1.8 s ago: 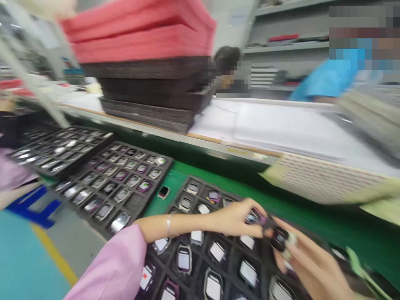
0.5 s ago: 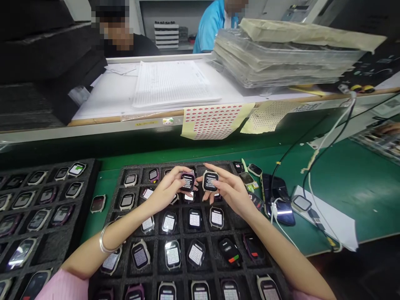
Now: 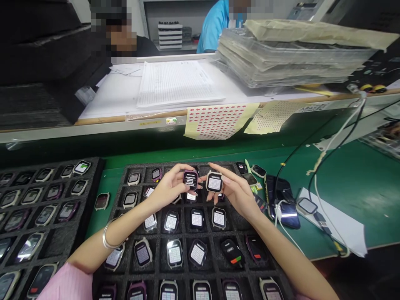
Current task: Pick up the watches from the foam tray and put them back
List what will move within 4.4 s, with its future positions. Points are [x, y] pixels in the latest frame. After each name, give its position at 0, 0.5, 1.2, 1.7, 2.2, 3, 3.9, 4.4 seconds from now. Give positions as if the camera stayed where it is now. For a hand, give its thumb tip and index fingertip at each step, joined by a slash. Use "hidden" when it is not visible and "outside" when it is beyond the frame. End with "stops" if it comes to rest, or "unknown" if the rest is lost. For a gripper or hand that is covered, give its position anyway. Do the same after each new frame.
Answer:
purple smartwatch: [191, 180] [191, 181] [182, 180] [182, 182] [183, 181] [181, 181] [186, 179] [195, 188]
left hand: [194, 185]/[194, 170] [195, 180]/[193, 172] [187, 183]/[189, 174] [188, 186]/[190, 176] [189, 185]/[191, 175] [188, 185]/[190, 175] [193, 186]/[193, 172] [202, 200]/[201, 176]

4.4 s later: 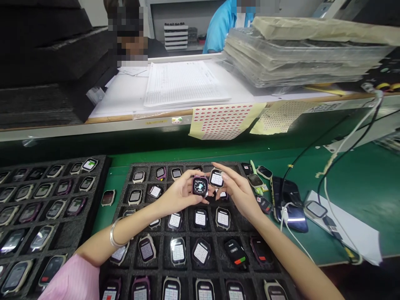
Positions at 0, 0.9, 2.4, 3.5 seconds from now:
purple smartwatch: [200, 187] [198, 187] [195, 181] [158, 225]
silver smartwatch: [216, 178] [215, 179] [219, 182] [218, 240]
left hand: [207, 199]/[206, 176] [206, 187]/[205, 178] [199, 179]/[201, 172] [156, 239]/[173, 205]
right hand: [221, 173]/[213, 162] [217, 178]/[209, 167] [218, 178]/[214, 164] [216, 239]/[207, 198]

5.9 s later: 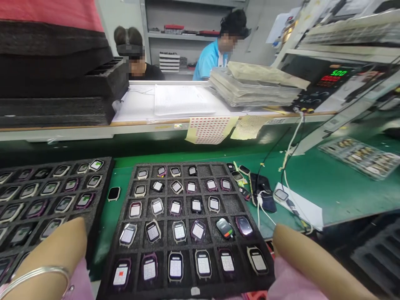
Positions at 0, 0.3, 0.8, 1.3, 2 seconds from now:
silver smartwatch: hidden [208, 175] [199, 179] [195, 184] [196, 189]

